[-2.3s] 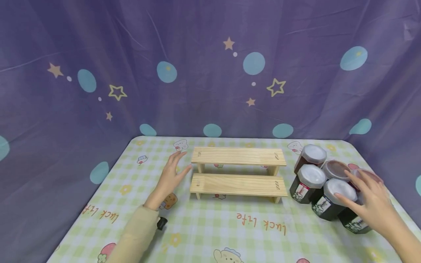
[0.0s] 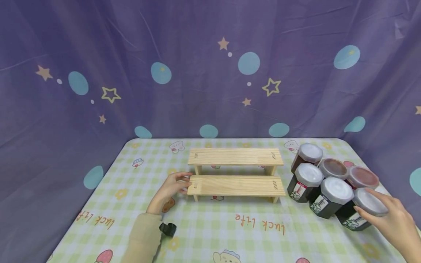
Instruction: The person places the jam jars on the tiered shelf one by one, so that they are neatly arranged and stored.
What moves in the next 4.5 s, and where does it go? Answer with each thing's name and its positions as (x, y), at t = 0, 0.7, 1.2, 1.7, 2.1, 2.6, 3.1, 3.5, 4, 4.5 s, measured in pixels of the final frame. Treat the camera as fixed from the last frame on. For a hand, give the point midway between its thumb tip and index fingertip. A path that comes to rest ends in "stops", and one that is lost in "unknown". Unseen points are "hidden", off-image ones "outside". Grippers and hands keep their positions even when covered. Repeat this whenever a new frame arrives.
dark jam jar with purple label: (362, 209) (363, 211) (371, 209) (381, 204) (384, 196) (378, 182) (343, 170) (320, 161) (295, 154) (269, 148)
right hand: (356, 198) (357, 198) (368, 198) (378, 186) (381, 175) (373, 162) (339, 155) (314, 148) (287, 142) (261, 137)

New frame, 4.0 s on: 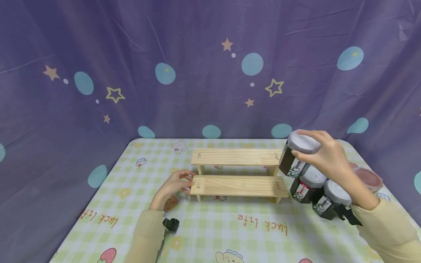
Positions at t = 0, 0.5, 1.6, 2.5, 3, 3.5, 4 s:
dark jam jar with purple label: (299, 154) (273, 148) (230, 143) (215, 143) stops
right hand: (291, 142) (264, 137) (219, 132) (203, 132) (200, 132) (204, 134) (216, 136)

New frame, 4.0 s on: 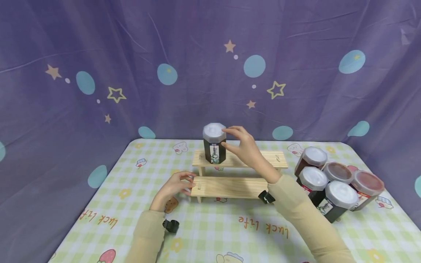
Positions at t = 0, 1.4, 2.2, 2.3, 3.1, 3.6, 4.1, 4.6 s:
right hand: (218, 137) (257, 162) (291, 173) (296, 174) (327, 184) (334, 191) (336, 193) (335, 195)

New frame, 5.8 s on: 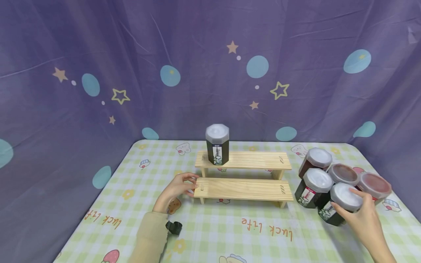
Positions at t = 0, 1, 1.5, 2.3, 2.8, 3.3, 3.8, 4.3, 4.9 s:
dark jam jar with white label: (339, 204) (341, 206) (346, 203) (339, 199) (324, 192) (306, 183) (288, 173) (277, 167) (265, 158)
right hand: (339, 196) (338, 195) (344, 191) (335, 187) (319, 181) (300, 172) (283, 164) (271, 156) (259, 149)

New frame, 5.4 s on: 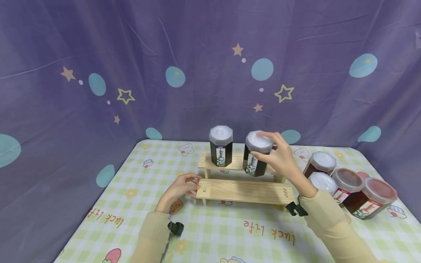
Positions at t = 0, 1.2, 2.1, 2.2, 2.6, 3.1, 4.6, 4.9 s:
dark jam jar with white label: (257, 153) (249, 147) stops
right hand: (250, 144) (241, 137) (241, 137) (241, 137) (244, 137) (254, 140) (289, 168) (300, 173)

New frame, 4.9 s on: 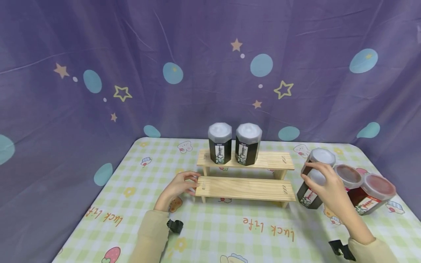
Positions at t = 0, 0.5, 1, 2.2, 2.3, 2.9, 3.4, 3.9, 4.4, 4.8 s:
dark jam jar with red label: (312, 191) (312, 191) (316, 189) (317, 190) (317, 190) (316, 190) (316, 192) (317, 190) (318, 184) (313, 177)
right hand: (299, 170) (308, 177) (313, 180) (312, 182) (312, 182) (312, 182) (311, 183) (313, 181) (315, 173) (310, 164)

